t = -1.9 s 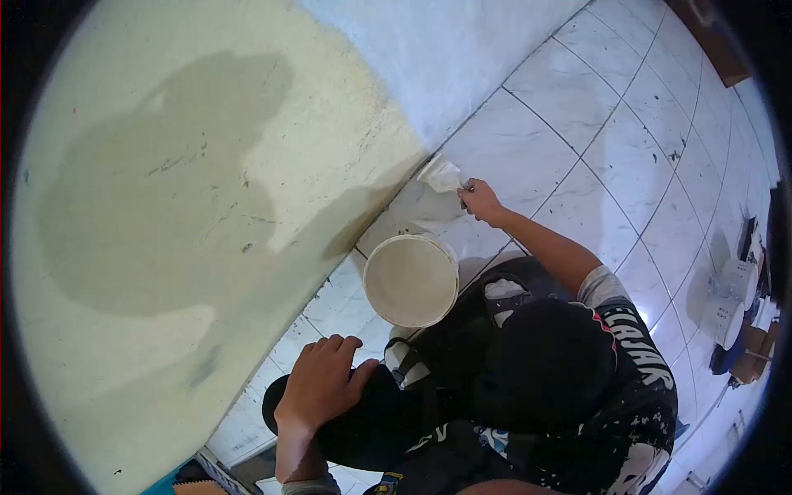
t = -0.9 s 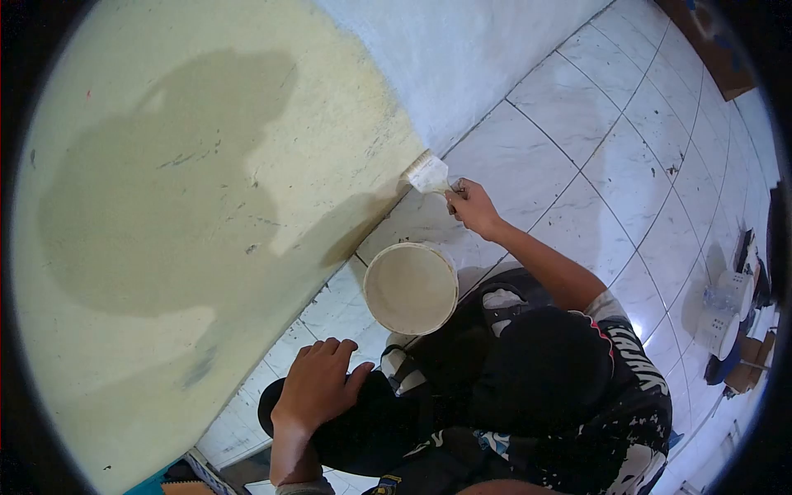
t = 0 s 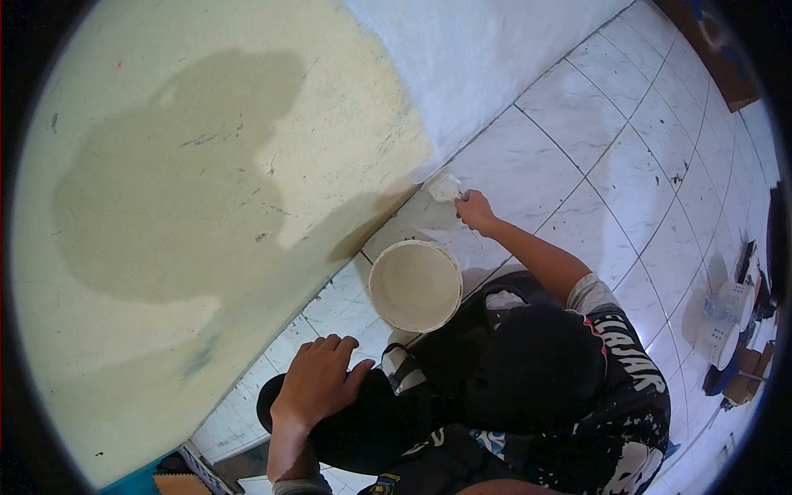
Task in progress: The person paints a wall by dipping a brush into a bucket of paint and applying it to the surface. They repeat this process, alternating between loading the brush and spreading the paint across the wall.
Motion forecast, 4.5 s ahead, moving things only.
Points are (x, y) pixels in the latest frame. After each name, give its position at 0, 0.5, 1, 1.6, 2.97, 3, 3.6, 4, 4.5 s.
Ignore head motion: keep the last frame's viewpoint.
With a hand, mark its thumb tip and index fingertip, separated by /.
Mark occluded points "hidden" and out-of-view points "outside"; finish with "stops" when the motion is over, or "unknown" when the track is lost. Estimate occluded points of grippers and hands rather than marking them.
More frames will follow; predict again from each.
wide paintbrush: (447, 189) (434, 163) (442, 190) (425, 141) (395, 95) (395, 104) (438, 169) (389, 82) (422, 151)
left hand: (369, 363)/(353, 350) (369, 363)/(352, 348) (368, 367)/(351, 352) (368, 369)/(351, 352) (366, 372)/(347, 359) (365, 372)/(347, 360) (363, 372)/(345, 357) (368, 372)/(348, 359) (363, 378)/(344, 365)
right hand: (456, 199)/(460, 208) (453, 185)/(455, 196) (448, 202)/(454, 211) (456, 173)/(465, 184) (434, 145)/(442, 159) (433, 145)/(440, 158) (452, 183)/(457, 193) (444, 129)/(454, 148) (447, 175)/(450, 182)

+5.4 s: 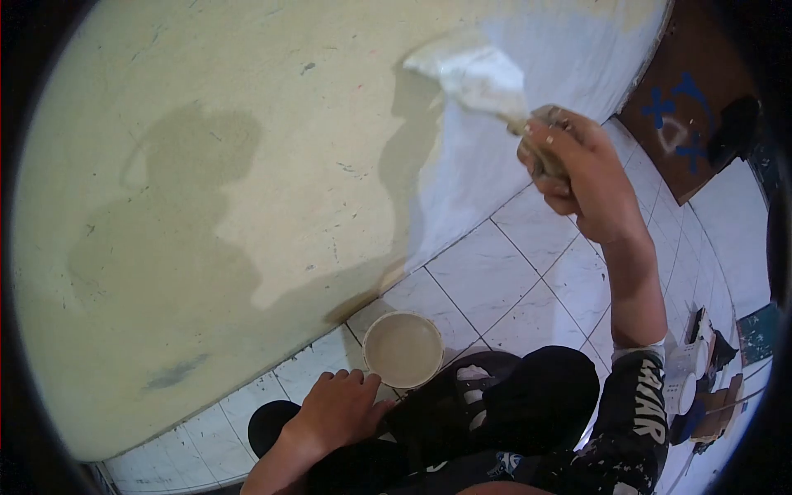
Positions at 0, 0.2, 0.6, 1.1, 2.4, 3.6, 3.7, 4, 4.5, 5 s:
wide paintbrush: (483, 82) (454, 120) (447, 243) (467, 84) (397, 351) (390, 355) (390, 351) (413, 344) (415, 317) (386, 330)
white paint bucket: (403, 349) (403, 349) (403, 349) (403, 349) (403, 349) (403, 349) (403, 349) (403, 349) (403, 349) (367, 387)
left hand: (388, 404)/(367, 390) (385, 410)/(364, 395) (388, 415)/(367, 400) (392, 416)/(370, 400) (370, 448)/(354, 432) (365, 437)/(350, 424) unknown
right hand: (528, 128)/(523, 144) (482, 155)/(480, 165) (461, 256)/(463, 264) (507, 115)/(503, 145) (417, 357)/(407, 353) (409, 352)/(409, 346) (412, 341)/(418, 337) (441, 329)/(448, 333) (445, 320)/(440, 321) (409, 350)/(408, 353)

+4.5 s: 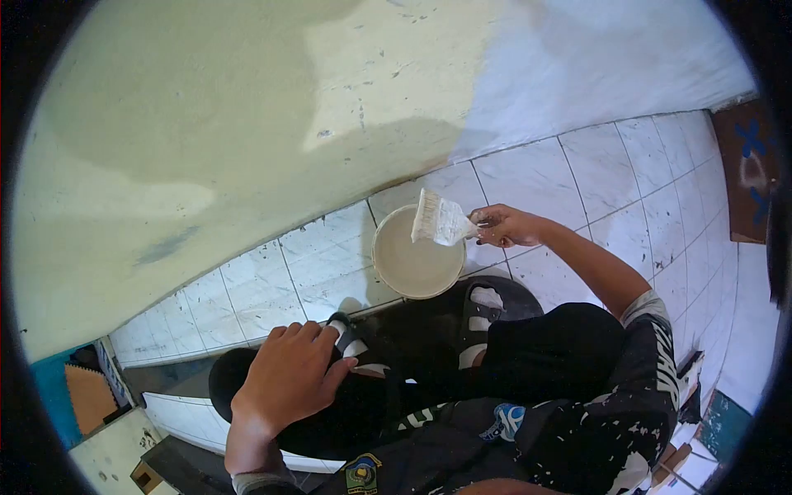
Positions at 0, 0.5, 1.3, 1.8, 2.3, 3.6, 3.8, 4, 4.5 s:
wide paintbrush: (444, 222) (408, 225) (459, 185) (454, 184) (452, 181) (465, 155) (481, 128) (469, 126) (457, 180)
white paint bucket: (418, 252) (368, 285) stops
left hand: (350, 364)/(333, 339) (330, 359)/(320, 334) (283, 325)/(281, 299) (313, 309)/(307, 286) (313, 308)/(306, 287) (313, 327)/(305, 304) stops
right hand: (478, 238)/(471, 236) (426, 257)/(424, 259) (464, 203)/(471, 205) (462, 200)/(468, 203) (459, 198)/(466, 200) (478, 184)/(485, 191) (500, 174)/(506, 180) (480, 166)/(484, 161) (464, 200)/(470, 204)

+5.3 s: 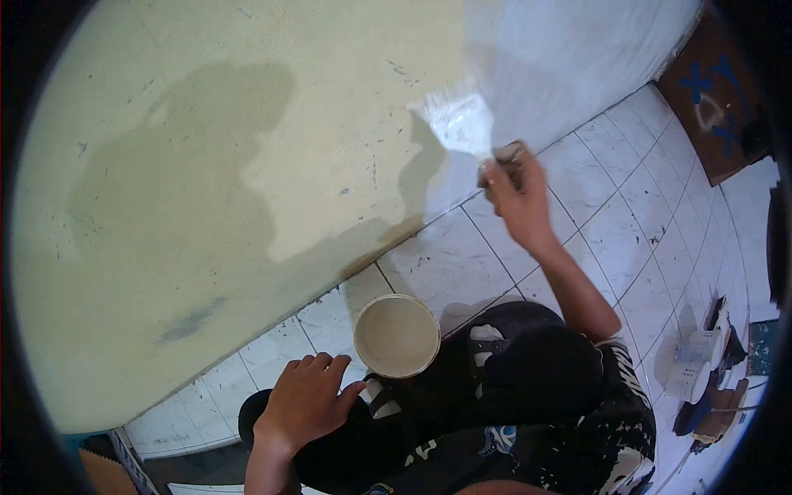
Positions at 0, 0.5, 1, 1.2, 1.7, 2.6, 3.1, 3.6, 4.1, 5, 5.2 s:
wide paintbrush: (464, 126) (461, 227) (449, 227) (447, 226) (446, 228) (387, 309) (387, 331) stops
left hand: (360, 388)/(346, 365) (357, 393)/(346, 367) (352, 380)/(339, 361) (350, 377)/(340, 356) (353, 375)/(343, 355) (338, 392)/(322, 383) (320, 403)/(306, 391) (320, 405)/(308, 392) unknown
right hand: (487, 167)/(490, 168) (472, 243)/(477, 243) (459, 239)/(464, 239) (456, 238)/(461, 239) (456, 240)/(461, 240) (418, 302)/(415, 284) (405, 331)/(401, 323) (402, 335)/(398, 330) (406, 335)/(403, 330) stops

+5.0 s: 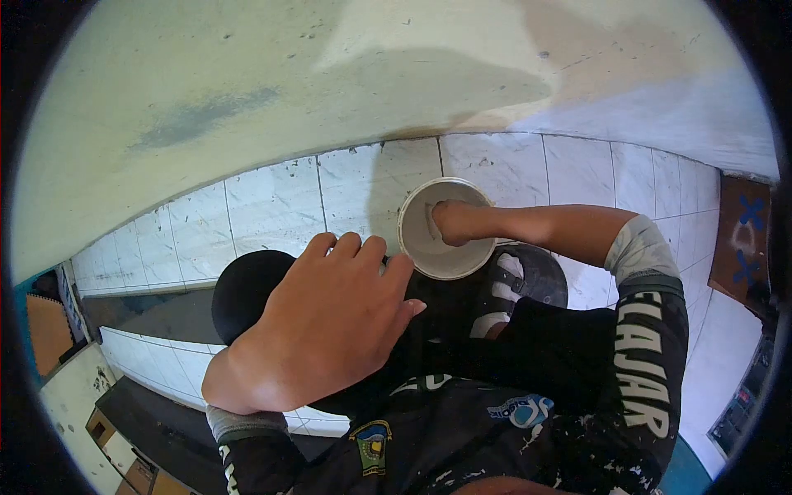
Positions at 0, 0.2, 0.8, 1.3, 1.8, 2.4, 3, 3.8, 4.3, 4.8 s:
wide paintbrush: (434, 220) (439, 224) (493, 240) (529, 213) (684, 132) (651, 123) hidden (695, 114) (704, 127) (705, 113)
left hand: (406, 308)/(387, 280) (406, 304)/(386, 277) (446, 287)/(428, 257) (476, 267)/(456, 232) (480, 273)/(454, 237) (461, 272)/(435, 239) (465, 274)/(432, 242) (458, 279)/(431, 248) (462, 285)/(439, 252) (459, 280)/(429, 248)
right hand: (454, 234)/(448, 227) (468, 236)/(462, 228) (531, 249)/(523, 240) (564, 234)/(550, 237) (687, 179)/(675, 174) (656, 162)/(650, 163) (744, 149)/(733, 150) (697, 153)/(688, 159) (707, 173)/(704, 170) (703, 151)/(697, 154)

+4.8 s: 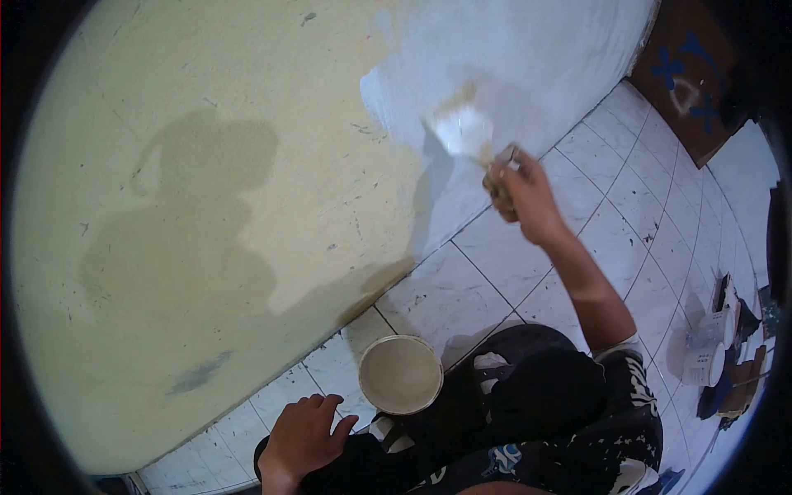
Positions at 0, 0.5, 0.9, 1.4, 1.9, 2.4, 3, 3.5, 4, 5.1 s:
wide paintbrush: (467, 131) (477, 141) (483, 80) (468, 239) (489, 99) (449, 266) (426, 95) (439, 234) (435, 201) (432, 255)
left hand: (353, 419)/(338, 407) (357, 419)/(341, 405) (356, 419)/(342, 404) (354, 417)/(339, 403) (356, 414)/(342, 400) (354, 418)/(340, 403) (358, 431)/(344, 412) stops
right hand: (495, 163)/(495, 171) (514, 165)/(512, 170) (523, 130)/(515, 133) (479, 249)/(482, 251) (517, 149)/(515, 160) (457, 275)/(461, 279) (479, 138)/(481, 152) (453, 253)/(455, 255) (457, 220)/(462, 225) (445, 271)/(449, 273)

